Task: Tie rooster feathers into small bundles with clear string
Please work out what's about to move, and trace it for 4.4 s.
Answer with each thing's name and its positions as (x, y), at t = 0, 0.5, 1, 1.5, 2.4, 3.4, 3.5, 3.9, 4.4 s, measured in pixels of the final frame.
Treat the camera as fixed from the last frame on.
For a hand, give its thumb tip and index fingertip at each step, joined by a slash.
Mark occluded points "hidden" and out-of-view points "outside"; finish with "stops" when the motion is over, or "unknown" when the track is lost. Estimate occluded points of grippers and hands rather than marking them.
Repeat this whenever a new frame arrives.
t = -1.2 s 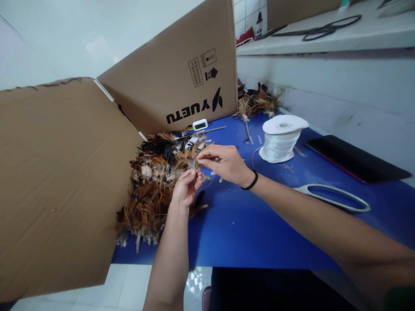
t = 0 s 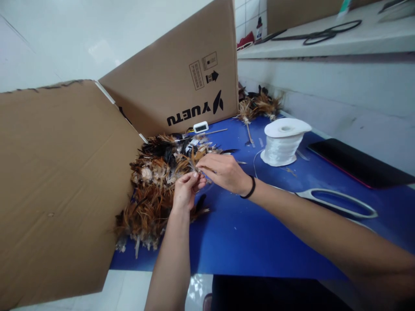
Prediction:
small bunch of brown rooster feathers: (193, 162) (194, 164) (196, 163) (210, 170) (185, 165) (184, 162) (183, 162) (182, 161) (177, 160)
left hand: (200, 173)/(199, 174) (201, 174)/(200, 175) (202, 174)/(201, 174) (209, 180)/(207, 183) (195, 178)/(192, 180) (193, 175)/(191, 179) (192, 175)/(190, 180) (190, 174)/(189, 177) (187, 173)/(185, 176)
right hand: (201, 167)/(196, 171) (202, 169)/(196, 173) (203, 166)/(198, 170) (225, 163)/(225, 160) (242, 185)/(239, 186) (234, 156)/(231, 155) (229, 160)/(227, 159) (224, 152)/(221, 152) (214, 158)/(214, 159)

